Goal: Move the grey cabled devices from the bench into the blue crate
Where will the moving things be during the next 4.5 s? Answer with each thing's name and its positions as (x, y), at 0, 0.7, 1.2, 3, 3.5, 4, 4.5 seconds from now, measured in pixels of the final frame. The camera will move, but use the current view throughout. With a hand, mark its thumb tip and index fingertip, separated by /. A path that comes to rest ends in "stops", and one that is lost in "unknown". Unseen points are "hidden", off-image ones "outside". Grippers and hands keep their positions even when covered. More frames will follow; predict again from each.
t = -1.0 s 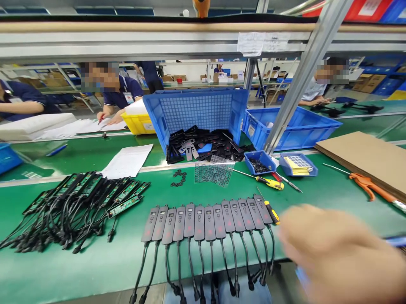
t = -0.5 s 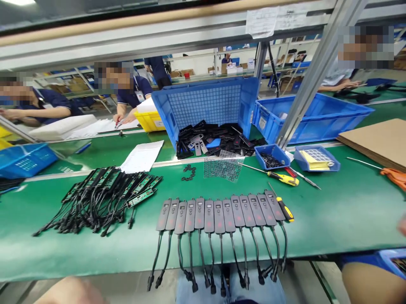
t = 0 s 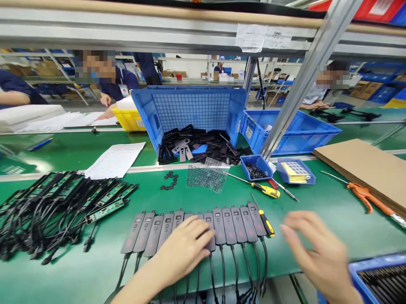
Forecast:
bunch of six grey cabled devices: (234, 225) (234, 225) (234, 225) (235, 220) (229, 232) (240, 234) (261, 225)
left hand: (209, 253)/(217, 237) (216, 234)/(217, 215) (218, 232)/(213, 217) unknown

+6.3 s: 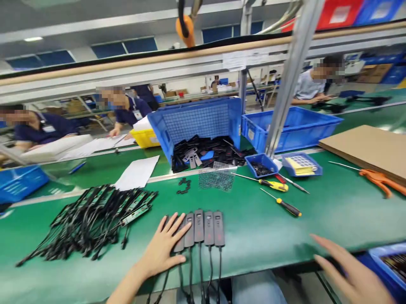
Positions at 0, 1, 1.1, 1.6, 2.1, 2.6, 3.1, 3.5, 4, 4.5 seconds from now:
bunch of five grey cabled devices: (199, 228) (201, 226) (203, 222) (199, 226) (193, 227) (196, 233) (204, 223) (253, 225) (278, 235) hidden
left hand: (187, 261)/(191, 224) (222, 234)/(228, 207) (218, 232)/(226, 207) (206, 237)/(210, 214) (197, 240)/(198, 216) (200, 253)/(198, 227) (218, 230)/(224, 217) (245, 248)/(252, 212) (254, 248)/(261, 216) (346, 279)/(405, 292)
right hand: (293, 250)/(285, 232) (229, 239)/(226, 223) (231, 236)/(226, 219) (210, 241)/(215, 217) (202, 244)/(209, 221) (205, 251)/(209, 225) (219, 247)/(226, 217) (258, 237)/(263, 204) (255, 251)/(262, 215) unknown

